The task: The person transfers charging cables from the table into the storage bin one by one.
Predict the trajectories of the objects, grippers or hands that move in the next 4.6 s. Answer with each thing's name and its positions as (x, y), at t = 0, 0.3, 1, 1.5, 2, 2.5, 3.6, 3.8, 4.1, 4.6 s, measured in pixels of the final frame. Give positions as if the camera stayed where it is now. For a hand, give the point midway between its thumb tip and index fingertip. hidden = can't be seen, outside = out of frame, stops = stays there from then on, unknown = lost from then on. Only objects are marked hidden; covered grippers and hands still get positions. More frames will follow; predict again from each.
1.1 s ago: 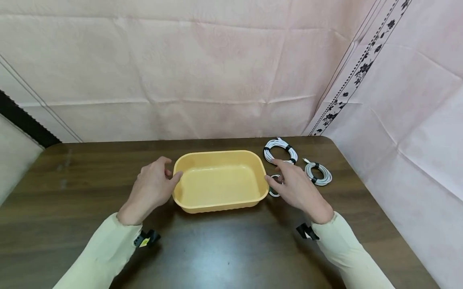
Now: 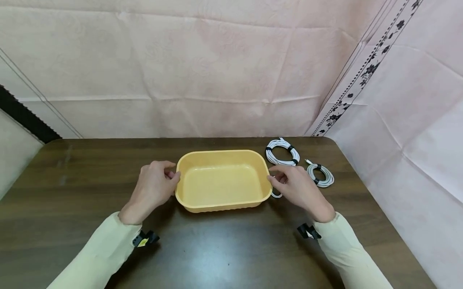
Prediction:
right hand: (265, 176) (266, 174) (271, 176) (277, 179) (278, 182) (277, 183) (274, 183) stops

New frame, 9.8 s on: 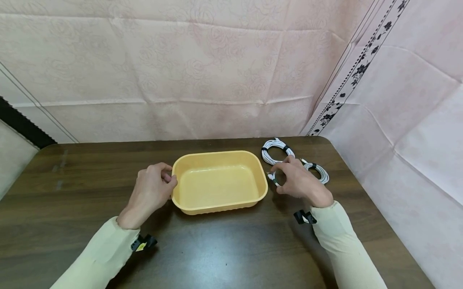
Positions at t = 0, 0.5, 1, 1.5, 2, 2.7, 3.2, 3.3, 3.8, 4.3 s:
small coiled white charging cable with green ties: (278, 178) (278, 176) (280, 174) (280, 173) (280, 171) (280, 170) stops
right hand: (273, 181) (273, 178) (275, 175) (274, 173) (274, 171) (273, 169) (271, 167) stops

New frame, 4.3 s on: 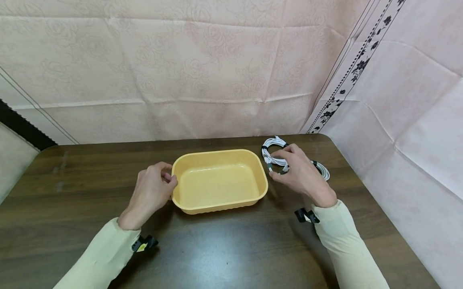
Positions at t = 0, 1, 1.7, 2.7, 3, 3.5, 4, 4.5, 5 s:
small coiled white charging cable with green ties: (278, 166) (275, 166) (273, 166) (271, 166) (270, 166) (269, 167) (267, 168) stops
right hand: (269, 164) (267, 164) (264, 165) (262, 166) (261, 166) (260, 166) (258, 167) stops

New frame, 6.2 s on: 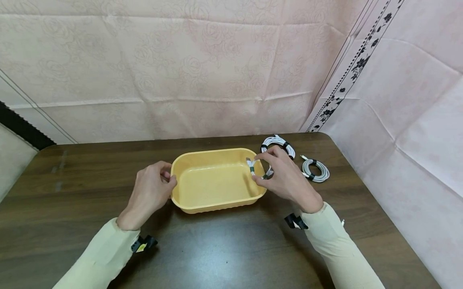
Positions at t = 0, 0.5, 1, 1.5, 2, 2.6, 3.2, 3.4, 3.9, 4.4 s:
small coiled white charging cable with green ties: (260, 169) (256, 170) (254, 171) (253, 172) (251, 172) (250, 173) (249, 173) (248, 173) (246, 176) (245, 178)
right hand: (252, 169) (248, 171) (247, 171) (247, 173) (245, 174) (245, 183) (245, 184) (245, 185) (242, 187) (241, 188)

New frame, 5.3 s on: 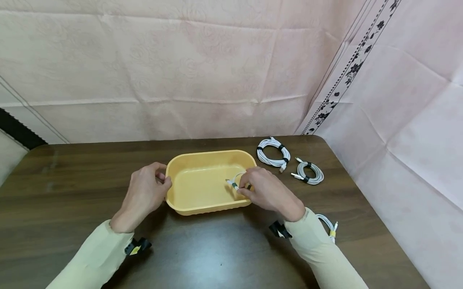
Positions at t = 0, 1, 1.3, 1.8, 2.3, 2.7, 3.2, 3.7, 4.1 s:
small coiled white charging cable with green ties: (240, 183) (239, 188) (240, 188) (240, 190) stops

